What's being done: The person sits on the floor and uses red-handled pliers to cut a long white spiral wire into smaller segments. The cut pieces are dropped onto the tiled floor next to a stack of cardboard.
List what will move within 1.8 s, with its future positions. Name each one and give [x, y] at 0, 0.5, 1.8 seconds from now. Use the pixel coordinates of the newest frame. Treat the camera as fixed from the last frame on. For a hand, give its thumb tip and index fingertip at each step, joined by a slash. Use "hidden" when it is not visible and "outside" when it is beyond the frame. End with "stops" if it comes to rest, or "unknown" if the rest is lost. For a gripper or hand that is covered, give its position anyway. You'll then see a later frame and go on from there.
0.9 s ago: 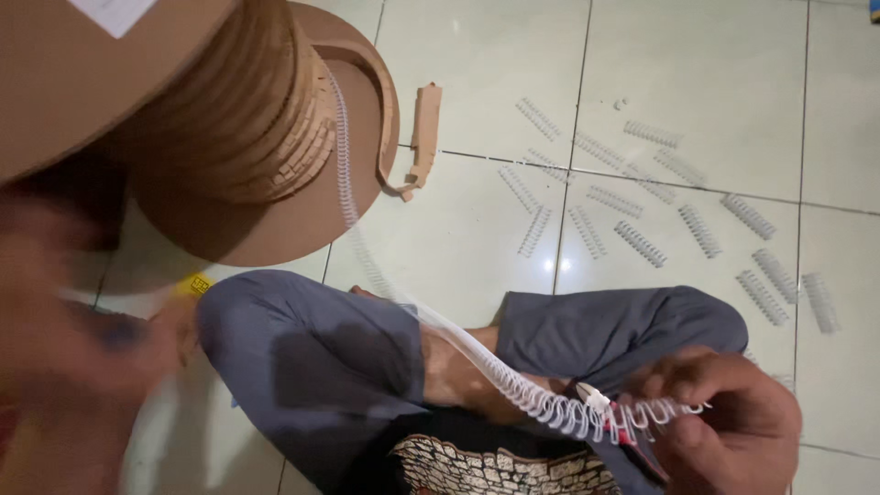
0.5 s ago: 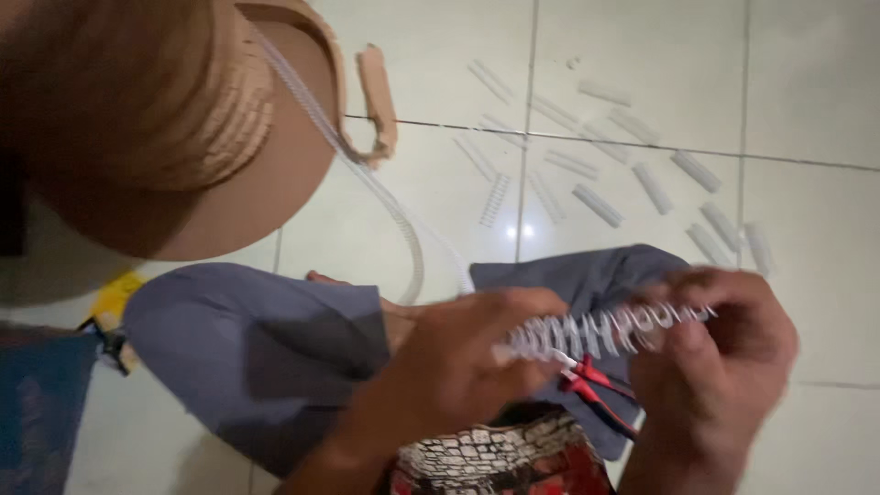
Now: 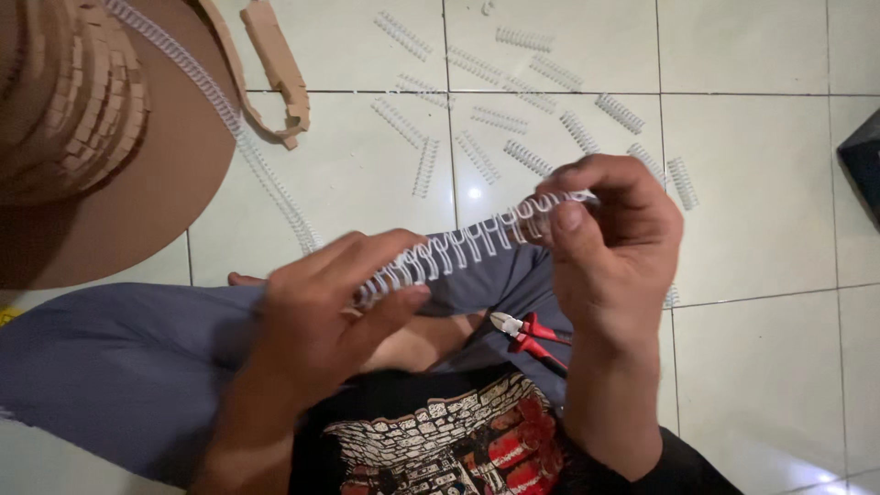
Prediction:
long white spiral wire: [413, 265] [311, 213] [338, 243]
red-handled pliers: [531, 337] [536, 344] [512, 299]
left hand: [421, 303]/[420, 251] [321, 244]/[326, 198] [331, 283]/[336, 234]
right hand: [565, 214]/[571, 192] [547, 393]/[557, 358] [520, 394]/[508, 366]

